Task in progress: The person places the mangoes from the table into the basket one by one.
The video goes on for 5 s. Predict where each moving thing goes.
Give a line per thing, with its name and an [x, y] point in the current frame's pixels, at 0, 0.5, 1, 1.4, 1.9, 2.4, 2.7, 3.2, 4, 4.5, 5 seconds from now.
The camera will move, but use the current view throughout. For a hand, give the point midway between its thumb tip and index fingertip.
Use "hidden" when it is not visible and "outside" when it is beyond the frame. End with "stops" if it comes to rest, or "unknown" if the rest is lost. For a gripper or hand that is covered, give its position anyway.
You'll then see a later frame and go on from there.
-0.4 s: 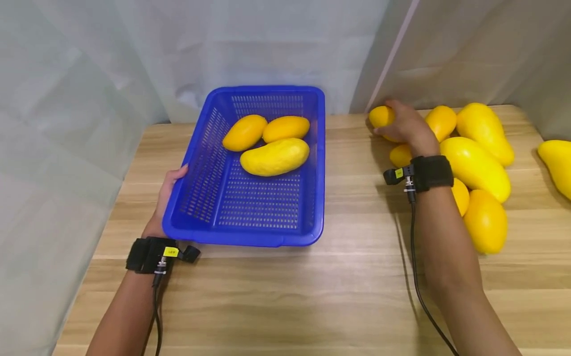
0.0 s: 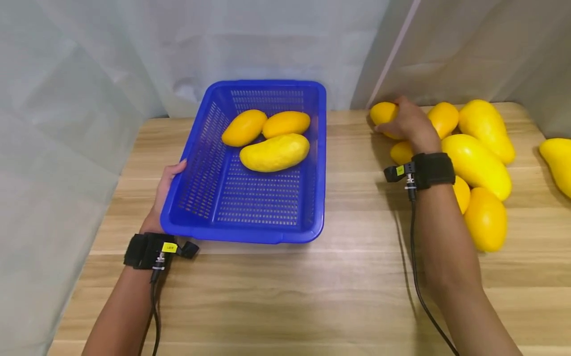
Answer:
small orange-yellow mango: [387, 118] [384, 119] [383, 117] [380, 116] [378, 114] [377, 111] [375, 110] [372, 108] [358, 109] [346, 111] [338, 116]
right hand: [375, 113] [373, 114] [370, 112] [367, 112] [366, 110] [365, 108] [362, 107] [357, 106] [343, 106] [331, 112] [322, 117]

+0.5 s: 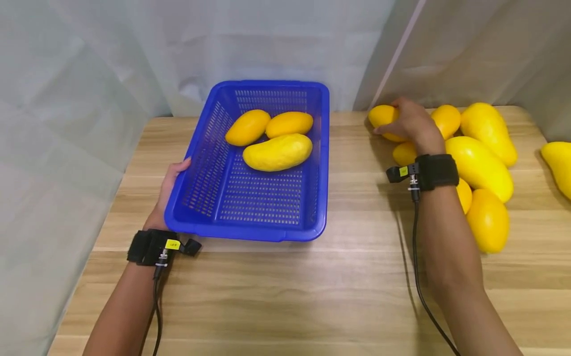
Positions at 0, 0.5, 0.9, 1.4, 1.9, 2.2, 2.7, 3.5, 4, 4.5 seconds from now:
small orange-yellow mango: [386, 121] [386, 118] [383, 117] [381, 115] [380, 112] [379, 111] [375, 110] [361, 110] [350, 112] [342, 117]
right hand: [376, 115] [373, 113] [370, 113] [369, 111] [368, 109] [365, 108] [361, 107] [347, 106] [335, 112] [326, 118]

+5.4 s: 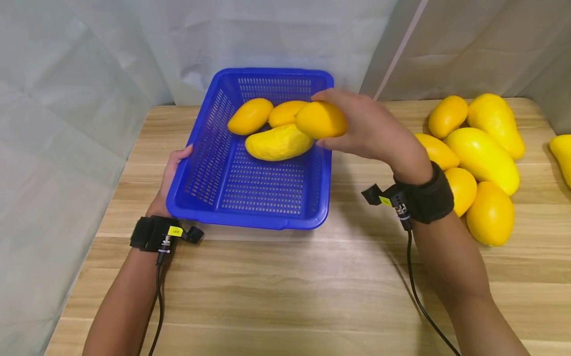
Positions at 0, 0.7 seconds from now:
small orange-yellow mango: [321, 120] [299, 133]
right hand: [307, 121] [284, 133]

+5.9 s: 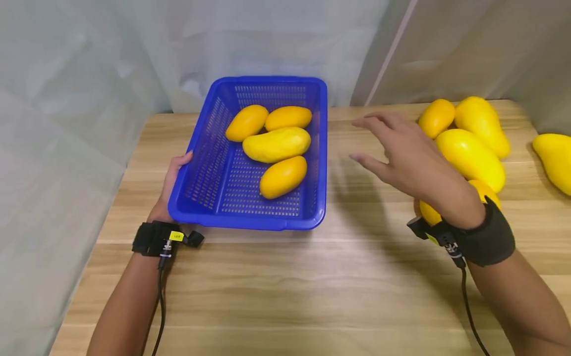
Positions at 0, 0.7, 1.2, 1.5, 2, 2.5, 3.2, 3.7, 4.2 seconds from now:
plump orange-yellow mango: [431, 211] [431, 211] [431, 211] [431, 211] [432, 194] [430, 199] [422, 194] [415, 192] [415, 191]

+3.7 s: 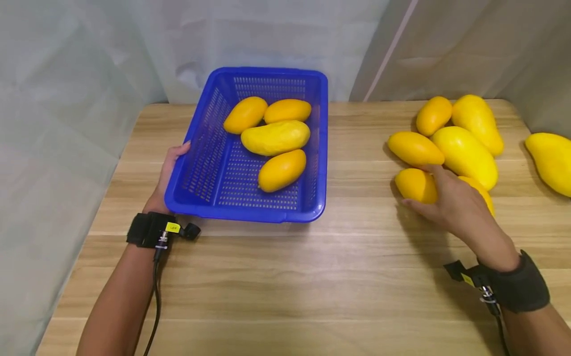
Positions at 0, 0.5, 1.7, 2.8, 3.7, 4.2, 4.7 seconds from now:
plump orange-yellow mango: [418, 187] [419, 185] [417, 175] [364, 171] [339, 160] [342, 153] [330, 150]
right hand: [407, 186] [406, 184] [400, 168] [354, 164] [335, 155] [341, 147] [330, 145]

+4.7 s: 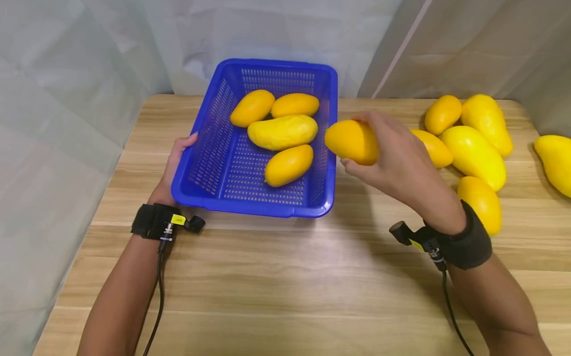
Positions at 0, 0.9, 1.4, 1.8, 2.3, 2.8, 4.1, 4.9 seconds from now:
plump orange-yellow mango: [353, 141] [286, 168] [276, 189] stops
right hand: [339, 140] [276, 168] [270, 183] [271, 183] [272, 181] [271, 181] [382, 115] [412, 120]

